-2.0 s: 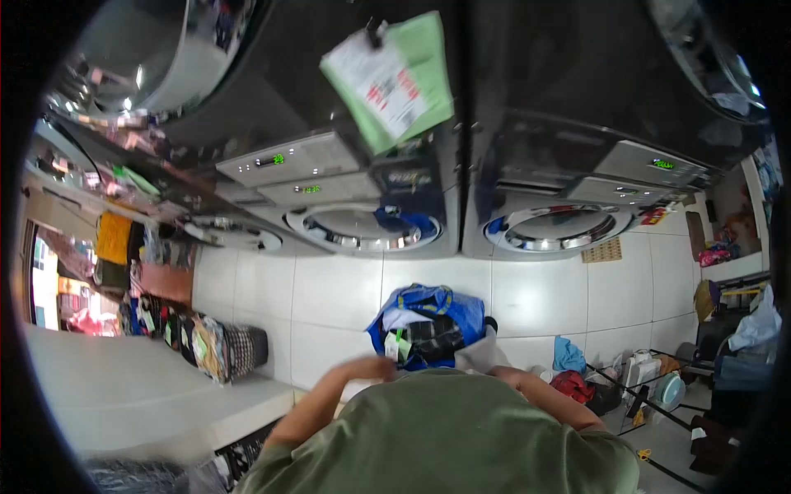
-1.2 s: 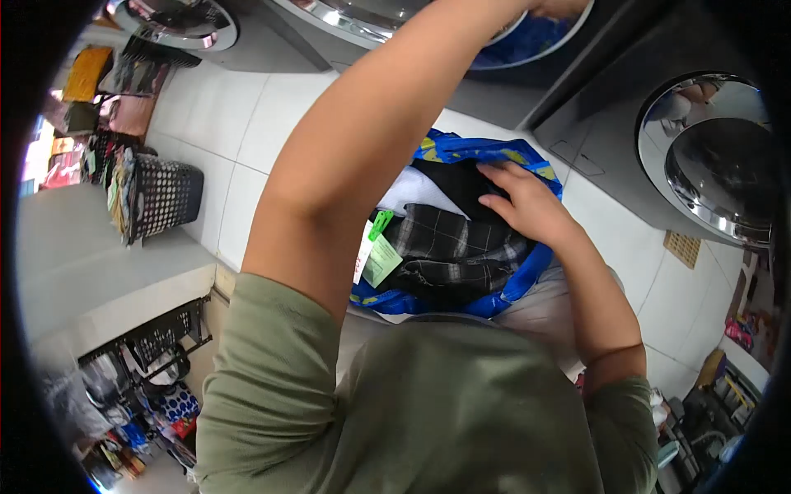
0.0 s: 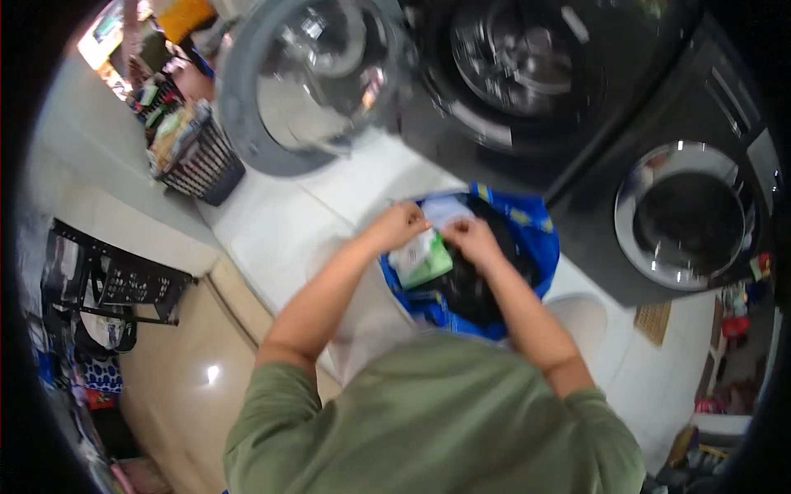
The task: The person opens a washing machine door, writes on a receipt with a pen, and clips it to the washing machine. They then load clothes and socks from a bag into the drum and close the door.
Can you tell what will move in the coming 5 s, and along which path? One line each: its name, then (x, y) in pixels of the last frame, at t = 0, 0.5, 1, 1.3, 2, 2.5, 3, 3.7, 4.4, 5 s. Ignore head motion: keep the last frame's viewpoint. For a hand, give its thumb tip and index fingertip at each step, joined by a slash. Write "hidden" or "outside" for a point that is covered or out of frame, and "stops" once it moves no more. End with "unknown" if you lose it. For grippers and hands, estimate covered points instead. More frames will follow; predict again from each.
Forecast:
green and white receipts with green clip: (420, 257) (438, 251) (513, 225) (561, 300) (578, 333) (568, 331) (576, 323) (573, 321) (574, 325) (574, 327)
black pen: hidden hidden hidden (540, 445) (522, 432) (597, 392) (586, 383) (599, 368) (622, 338) (629, 329)
white lidded cup: hidden hidden hidden (547, 428) (547, 428) (587, 388) (589, 392) (577, 418) stops
left hand: (426, 225)/(418, 218) (447, 231)/(444, 227) (505, 183)/(523, 189) (569, 282)/(575, 272) (585, 323)/(589, 315) (575, 317)/(580, 305) (586, 311)/(587, 295) (580, 302)/(585, 297) (578, 307)/(586, 304) (581, 309)/(588, 309)
right hand: (442, 233)/(446, 232) (465, 223)/(468, 222) (611, 354)/(620, 347) (535, 442)/(527, 450) (530, 427)/(526, 430) (582, 396)/(590, 400) (576, 390)/(588, 397) (585, 421)/(589, 422) (606, 297)/(602, 301) (607, 296)/(600, 319)

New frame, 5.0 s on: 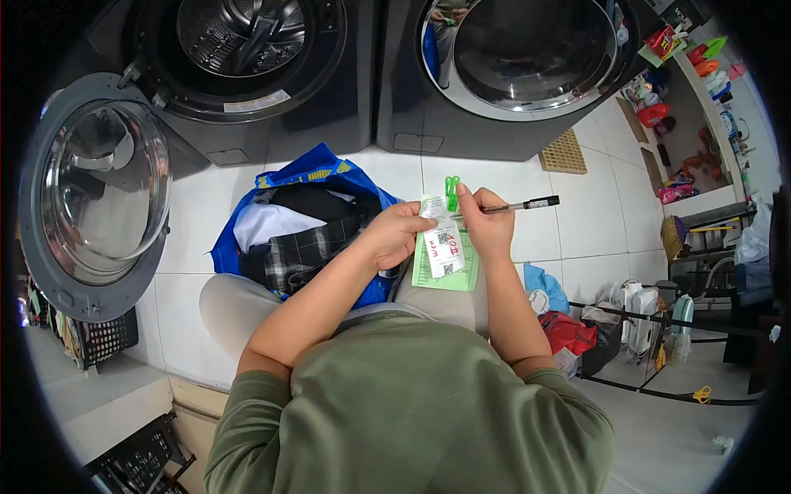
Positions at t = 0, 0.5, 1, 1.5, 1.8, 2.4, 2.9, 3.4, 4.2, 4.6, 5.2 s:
green and white receipts with green clip: (445, 243) (446, 245) (446, 245) (446, 245) (447, 245) (444, 248) (435, 252) (424, 240) (425, 226) (394, 212) (390, 210)
black pen: (514, 206) (517, 207) (521, 208) (513, 208) (516, 208) (469, 153) (474, 146) (424, 262) (476, 132) (404, 124) (392, 133)
left hand: (436, 222)/(448, 214) (437, 221)/(449, 213) (437, 221)/(448, 214) (438, 221)/(449, 215) (438, 222)/(450, 215) (444, 218)/(449, 212) (440, 224)/(440, 224) (418, 204)/(431, 203) (408, 191)/(424, 188) (364, 176)/(384, 176) (360, 181)/(379, 182)
right hand: (459, 188)/(469, 217) (458, 189)/(471, 219) (463, 190)/(476, 221) (457, 195)/(473, 224) (459, 193)/(476, 222) (464, 186)/(465, 183) (457, 192)/(464, 189) (458, 255)/(443, 236) (451, 167)/(454, 161) (393, 162)/(400, 157) (384, 170)/(392, 161)

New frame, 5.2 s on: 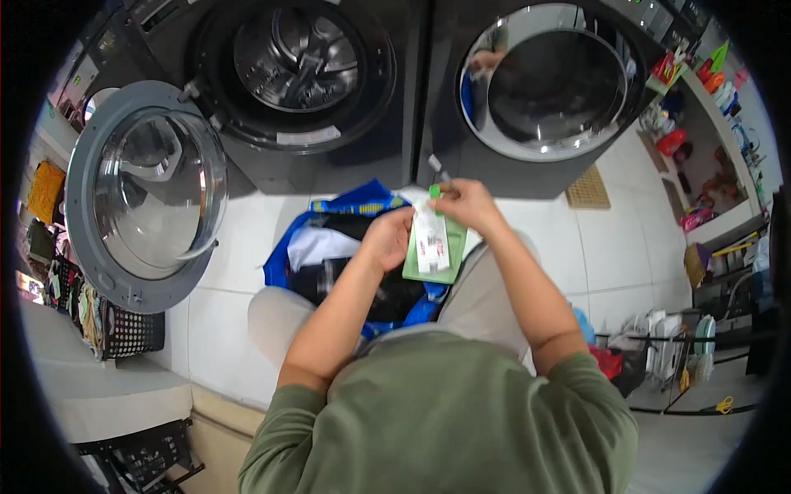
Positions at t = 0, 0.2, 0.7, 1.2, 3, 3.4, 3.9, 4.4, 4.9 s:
green and white receipts with green clip: (435, 240) (431, 168) outside outside hidden outside stops
black pen: (440, 170) (431, 99) outside outside hidden hidden hidden hidden hidden
black plaid garment: (326, 279) (326, 279) (326, 279) (326, 279) (277, 162) (276, 227) hidden hidden hidden
black garment: hidden hidden hidden hidden (364, 281) (364, 281) (364, 281) (279, 130) (262, 197)
left hand: (412, 211)/(428, 212) (391, 194)/(408, 188) (325, 201)/(334, 192) (322, 201)/(332, 193) unknown
right hand: (433, 201)/(439, 195) (425, 128)/(432, 113) outside outside (293, 78)/(305, 79) (254, 240)/(226, 176) (306, 275)/(312, 254) (291, 98)/(295, 84) (256, 182)/(251, 161)

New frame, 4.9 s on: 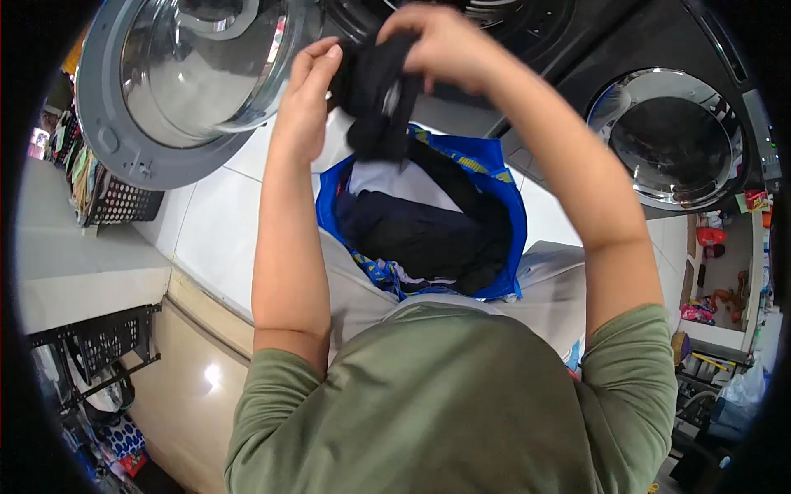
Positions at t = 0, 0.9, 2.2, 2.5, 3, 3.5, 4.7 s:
black garment: (377, 93) (458, 109) hidden hidden hidden hidden hidden
navy garment: (408, 228) (408, 228) (347, 83) (448, 31) (457, 11) stops
lilac garment: (402, 277) (402, 277) (402, 277) (402, 277) (391, 246) (394, 122) hidden
black garment: hidden hidden (353, 215) (353, 215) (353, 215) (353, 215) (489, 159)
left hand: (334, 53)/(336, 46) (426, 140)/(423, 99) (286, 39)/(308, 9) (302, 59)/(317, 52) (310, 67)/(320, 60) (408, 88)/(400, 66) (459, 163)/(452, 149)
right hand: (388, 72)/(385, 44) (464, 126)/(467, 111) (375, 154)/(369, 116) outside (423, 228)/(424, 218) (454, 75)/(456, 51) (512, 77)/(465, 103)

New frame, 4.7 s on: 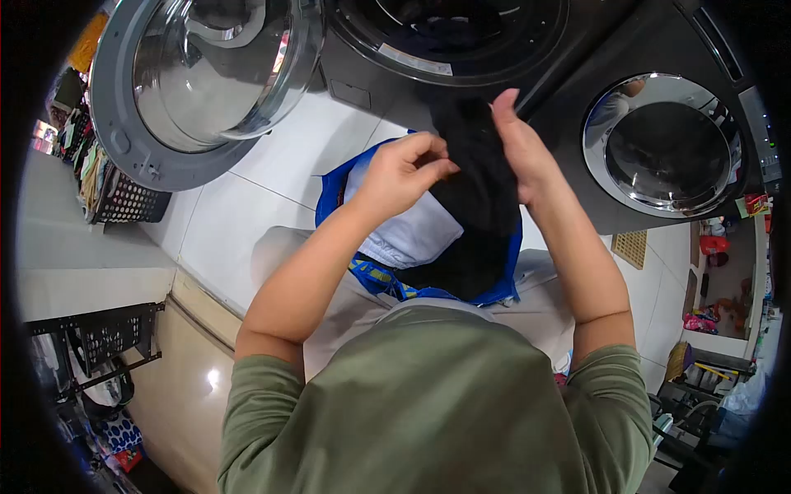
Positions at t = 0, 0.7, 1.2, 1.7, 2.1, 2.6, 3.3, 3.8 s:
black garment: (476, 167) (421, 154) hidden hidden hidden hidden hidden hidden
white mesh garment: (408, 231) (408, 231) (402, 226) (490, 100) (508, 21) hidden hidden hidden
small black garment: hidden hidden hidden (416, 210) (416, 210) (391, 196) hidden hidden
small black garment: hidden hidden hidden hidden hidden hidden (418, 193) (417, 152)
left hand: (449, 171)/(443, 157) (403, 120)/(399, 115) (386, 198)/(390, 170) (428, 154)/(426, 123) (347, 92)/(354, 85) (381, 123)/(383, 100) (323, 83)/(310, 66) (365, 100)/(372, 92)
right hand: (496, 87)/(455, 113) (428, 145)/(432, 121) (410, 180)/(411, 168) (464, 85)/(462, 56) outside (433, 190)/(437, 181) (429, 82)/(429, 64) (454, 155)/(462, 152)

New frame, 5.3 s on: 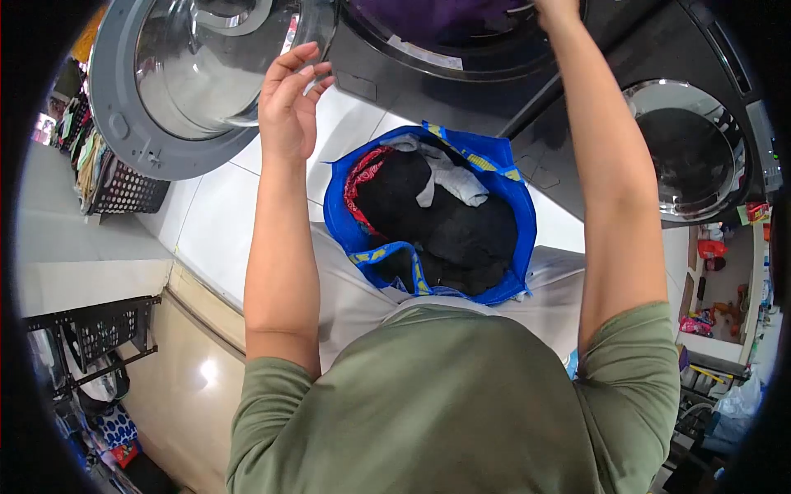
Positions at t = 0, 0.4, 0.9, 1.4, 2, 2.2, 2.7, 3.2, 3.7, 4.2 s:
black garment: (398, 191) (386, 195) (382, 138) hidden hidden hidden hidden hidden hidden hidden
red patterned bandana: (357, 182) (357, 182) (357, 182) (357, 182) (411, 85) (451, 9) stops
bunch of gray and dark socks: (451, 177) (451, 177) (451, 177) (451, 177) (451, 177) (451, 177) (450, 164) (608, 147) (545, 226) (545, 226)
black sock: hidden hidden hidden hidden hidden hidden hidden (430, 173) (460, 154) (594, 197)
dark gray cloth: hidden hidden hidden hidden hidden hidden hidden hidden (429, 258) (443, 267)
left hand: (305, 70)/(312, 47) (315, 71)/(325, 48) (376, 87)/(379, 73) (308, 64)/(316, 61) (320, 71)/(329, 71) (333, 75)/(338, 76) (347, 97)/(342, 93) (399, 249)/(400, 192) (459, 161)/(465, 140) (425, 262)/(409, 236)
right hand: outside (403, 216)/(400, 214) (381, 167)/(382, 140) (385, 169)/(388, 155) outside (425, 65)/(431, 55) (425, 154)/(411, 140) (638, 150)/(630, 120) (562, 191)/(573, 128) (592, 198)/(593, 171)

